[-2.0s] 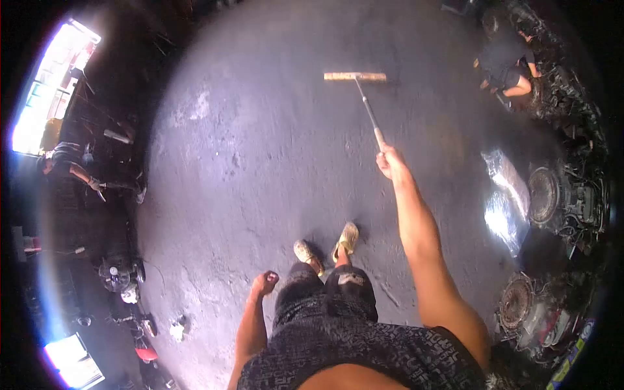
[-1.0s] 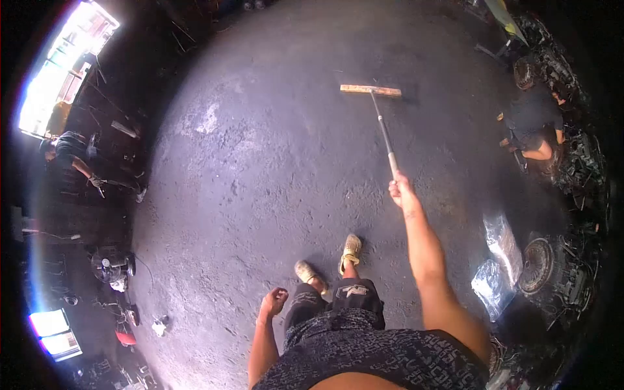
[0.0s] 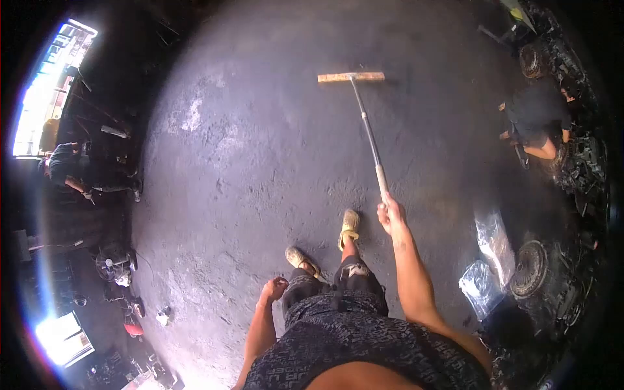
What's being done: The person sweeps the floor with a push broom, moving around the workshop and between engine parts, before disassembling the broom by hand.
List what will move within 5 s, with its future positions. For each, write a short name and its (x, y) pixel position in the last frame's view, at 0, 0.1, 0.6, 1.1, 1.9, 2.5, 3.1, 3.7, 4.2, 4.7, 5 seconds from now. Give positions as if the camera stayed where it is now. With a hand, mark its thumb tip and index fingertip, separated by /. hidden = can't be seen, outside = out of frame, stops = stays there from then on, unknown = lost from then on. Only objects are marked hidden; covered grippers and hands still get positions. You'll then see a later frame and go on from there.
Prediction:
push broom with metal handle: (364, 115) (376, 133) (364, 127) (381, 261) (414, 324) (423, 328) (438, 326) (465, 323) (435, 235) (439, 244) (440, 258)
left hand: (287, 283)/(284, 281) (292, 278)/(290, 277) (289, 293)/(288, 291) (307, 335)/(307, 335) (402, 331)/(401, 329) (415, 356)/(422, 352) (440, 346)/(444, 339) (464, 348)/(467, 341) (435, 262)/(432, 253) (445, 299)/(446, 295) (448, 310)/(449, 306)
right hand: (388, 191)/(384, 201) (401, 228)/(396, 239) (385, 197)/(382, 205) (419, 339)/(413, 339) outside outside (451, 365)/(452, 360) (482, 388)/(484, 385) (456, 320)/(453, 319) (464, 341)/(466, 337) (464, 349)/(467, 344)

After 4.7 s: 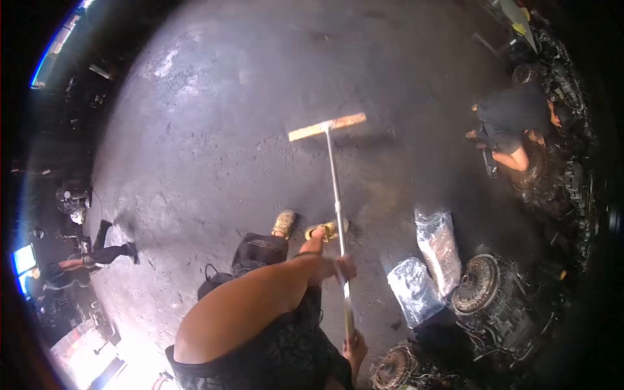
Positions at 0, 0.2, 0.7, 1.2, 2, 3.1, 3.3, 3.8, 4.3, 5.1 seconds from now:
push broom with metal handle: (337, 205) (341, 224) (338, 66) (370, 183) (411, 203) (392, 96) (393, 48) (443, 133) (456, 57) (440, 45)
left hand: (341, 277)/(344, 273) (344, 292)/(346, 289) (344, 117)/(342, 114) (383, 273)/(386, 267) (419, 268)/(418, 266) (403, 149)/(400, 145) (401, 92)/(398, 90) (464, 196)/(459, 192) (450, 95)/(447, 93) (455, 77)/(457, 81)
right hand: (347, 335)/(353, 331) (350, 346)/(356, 341) (354, 148)/(357, 155) (396, 321)/(405, 329) (443, 308)/(443, 309) (443, 178)/(442, 187) (439, 106)/(437, 113) (522, 210)/(514, 210) (496, 103)/(493, 108) (503, 86)/(506, 95)

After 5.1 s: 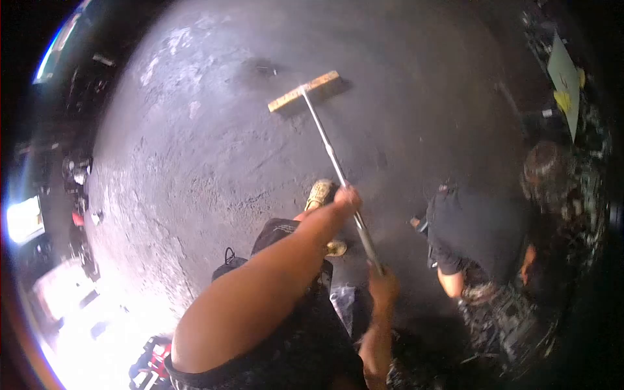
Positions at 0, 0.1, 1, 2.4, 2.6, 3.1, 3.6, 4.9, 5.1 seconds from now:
push broom with metal handle: (330, 149) (306, 116) (304, 91) (368, 21) outside outside outside outside outside
left hand: (354, 192)/(352, 199) (333, 162)/(329, 161) (344, 139)/(342, 134) (410, 51)/(409, 55) (376, 26)/(374, 27) outside outside outside outside
right hand: (371, 265)/(378, 272) (353, 219)/(361, 226) (384, 171)/(379, 174) (472, 44)/(468, 44) (428, 0)/(425, 1) outside outside outside outside

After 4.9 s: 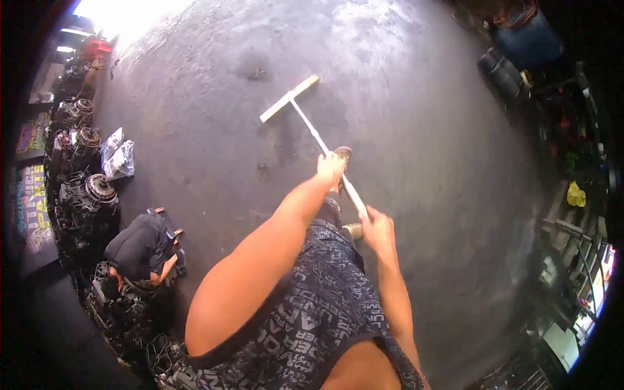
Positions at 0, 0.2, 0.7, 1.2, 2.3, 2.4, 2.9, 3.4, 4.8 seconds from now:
push broom with metal handle: (314, 133) (291, 106) (303, 108) (349, 119) (298, 61) (294, 58) (387, 55) (473, 27) (449, 7)
left hand: (339, 172)/(340, 168) (325, 143)/(324, 140) (343, 158)/(344, 153) (387, 164)/(385, 163) (346, 98)/(345, 98) (334, 97)/(334, 95) (397, 99)/(396, 96) (472, 62)/(469, 60) (466, 36)/(460, 34)
right hand: (363, 215)/(368, 207) (350, 177)/(357, 170) (371, 196)/(377, 185) (443, 202)/(443, 193) (388, 95)/(392, 95) (377, 96)/(380, 95) (482, 92)/(476, 77) (531, 65)/(529, 60) (504, 34)/(500, 32)

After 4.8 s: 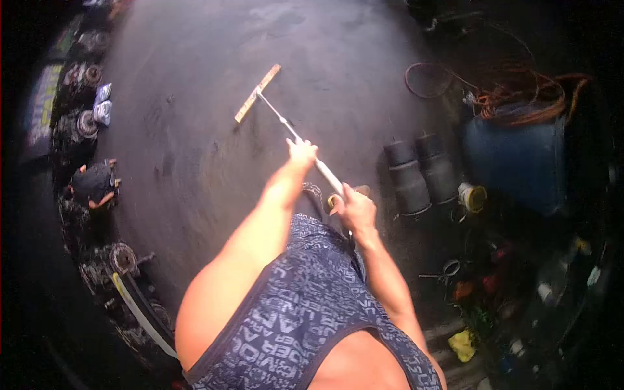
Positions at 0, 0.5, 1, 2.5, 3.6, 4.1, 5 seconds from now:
push broom with metal handle: (283, 120) (350, 151) (325, 93) (309, 69) (224, 71) (223, 73) (221, 76)
left hand: (316, 159)/(313, 153) (404, 214)/(407, 210) (369, 140)/(368, 140) (346, 130)/(338, 116) (282, 238)/(284, 239) (243, 231)/(246, 232) (227, 209)/(228, 209)
right hand: (338, 198)/(347, 188) (462, 263)/(469, 256) (420, 177)/(426, 173) (379, 125)/(379, 104) (259, 28)/(260, 21) (264, 42)/(266, 32) (266, 48)/(273, 38)

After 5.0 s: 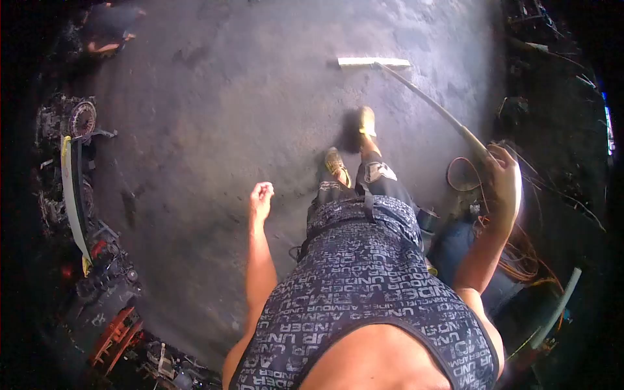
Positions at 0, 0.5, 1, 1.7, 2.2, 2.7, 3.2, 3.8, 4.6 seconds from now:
push broom with metal handle: (415, 90) (412, 92) (415, 104) (433, 240) (421, 161) (440, 184) (427, 118) (459, 123) (446, 55)
left hand: (271, 186)/(271, 185) (284, 202)/(283, 203) (336, 151)/(334, 147) (430, 271)/(429, 271) (423, 201)/(421, 196) (441, 225)/(442, 223) (429, 155)/(428, 152) (479, 184)/(482, 181) (483, 119)/(484, 113)
right hand: (488, 157)/(492, 146) (471, 184)/(476, 170) (448, 202)/(453, 202) (450, 333)/(451, 331) (438, 239)/(440, 236) (473, 276)/(471, 275) (468, 210)/(470, 207) (514, 209)/(514, 205) (523, 135)/(521, 130)

